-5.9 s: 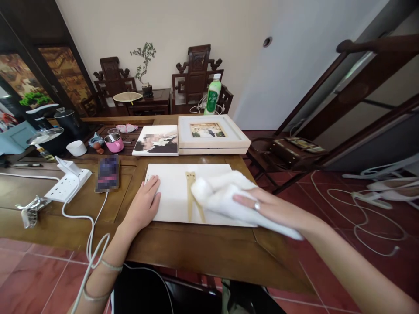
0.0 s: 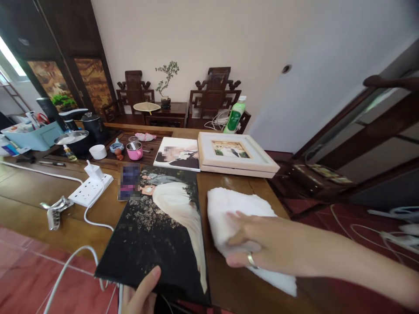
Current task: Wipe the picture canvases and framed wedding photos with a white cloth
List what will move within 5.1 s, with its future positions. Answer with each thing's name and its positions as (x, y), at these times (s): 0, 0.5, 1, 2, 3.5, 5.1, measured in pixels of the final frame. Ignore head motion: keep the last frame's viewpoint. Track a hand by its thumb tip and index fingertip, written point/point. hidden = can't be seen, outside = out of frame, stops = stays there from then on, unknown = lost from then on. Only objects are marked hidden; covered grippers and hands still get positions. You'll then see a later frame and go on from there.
white cloth: (241, 222) (247, 235) stops
large dark canvas of a bride: hidden hidden hidden (168, 162) (178, 165) (181, 165)
small white canvas of a couple: (178, 154) (175, 152) (175, 147) (176, 141) (181, 149) (181, 149)
right hand: (236, 243)/(238, 238) (178, 169)/(175, 160) (173, 154)/(167, 150) (180, 144)/(175, 141) (255, 155)/(257, 155) (260, 157)/(265, 159)

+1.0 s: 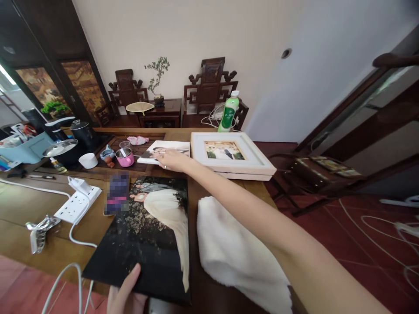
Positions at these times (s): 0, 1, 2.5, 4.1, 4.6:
large dark canvas of a bride: hidden (152, 173) (165, 175) (163, 178) (163, 178)
framed wedding photo with golden arch: (225, 151) (225, 151) (225, 151) (228, 151) (239, 143)
right hand: (160, 162)/(155, 157) (166, 151)/(162, 148) (249, 155)/(251, 155) (255, 157)/(261, 159) (274, 153)/(274, 155)

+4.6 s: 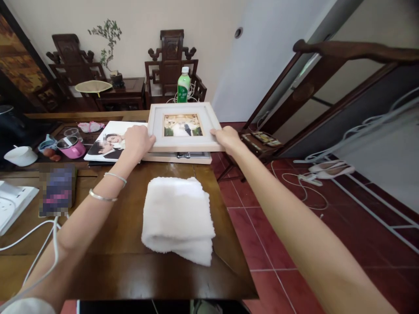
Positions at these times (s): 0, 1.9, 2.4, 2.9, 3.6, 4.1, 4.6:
white cloth: (178, 218) (124, 259) (108, 200) (106, 202) (125, 190) (113, 184) (108, 206)
framed wedding photo with golden arch: (183, 126) (208, 205) (179, 211) (149, 217) (147, 220) stops
left hand: (152, 137)/(145, 138) (99, 250)/(92, 249) (84, 241)/(86, 247) (103, 225)/(113, 222) (126, 209)/(141, 194) (112, 213)/(132, 204) (113, 239)/(127, 231)
right hand: (211, 132)/(212, 134) (251, 217)/(251, 207) unknown

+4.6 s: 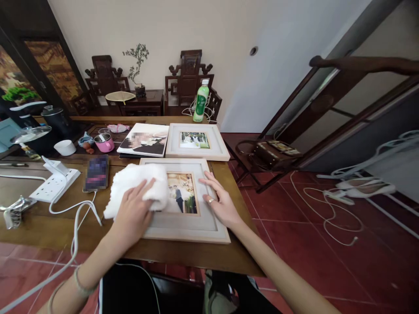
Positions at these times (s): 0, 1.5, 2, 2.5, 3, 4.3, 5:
white cloth: (136, 188) (144, 176) (152, 200) (149, 160) (138, 223) (144, 173) (160, 212)
left hand: (145, 208)/(155, 206) (156, 195)/(162, 194) (162, 223)/(172, 220) (152, 177)/(161, 177) (141, 258)/(157, 254) (151, 191)/(165, 182) (171, 243)/(184, 231)

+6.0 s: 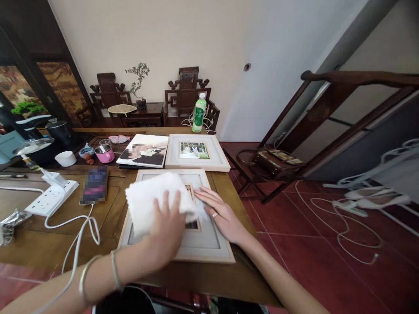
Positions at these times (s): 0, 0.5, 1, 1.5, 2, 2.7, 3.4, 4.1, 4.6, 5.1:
white cloth: (158, 201) (171, 176) (129, 223) (137, 177) (143, 227) (137, 200) (151, 179) (154, 188) (165, 232) (179, 198)
left hand: (179, 226)/(187, 215) (180, 196)/(188, 192) (140, 254)/(152, 243) (151, 195)/(157, 189) (160, 257)/(169, 257) (151, 226)/(155, 227) (169, 197)/(173, 190) (154, 208)/(174, 205) (178, 261)/(190, 250) (187, 225)/(196, 224)
right hand: (204, 205)/(192, 194) (205, 207)/(193, 196) (205, 207)/(193, 194) (206, 206)/(193, 194) (206, 206)/(191, 194) (204, 205)/(192, 193) (205, 206)/(192, 194) (204, 206)/(192, 194) (204, 203)/(193, 193) (207, 197)/(200, 183)

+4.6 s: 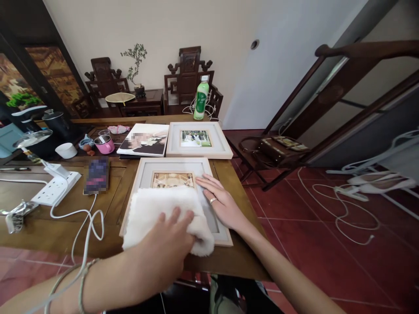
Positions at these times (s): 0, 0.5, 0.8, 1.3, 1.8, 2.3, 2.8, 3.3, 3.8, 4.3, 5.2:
white cloth: (167, 218) (181, 186) (168, 224) (143, 168) (136, 219) (139, 167) (122, 178) (128, 207) (159, 216) (130, 213) (148, 163)
left hand: (180, 244)/(192, 234) (189, 212)/(197, 210) (190, 263)/(195, 248) (150, 183)/(163, 173) (134, 246)/(159, 233) (142, 183)/(157, 175) (127, 200)/(143, 194) (126, 234)/(145, 225) (165, 252)/(180, 244) (141, 243)/(155, 236) (151, 178)/(163, 176)
right hand: (205, 189)/(194, 180) (209, 184)/(201, 170) (200, 192)/(190, 185) (206, 194)/(191, 186) (207, 194)/(192, 187) (206, 194)/(192, 185) stops

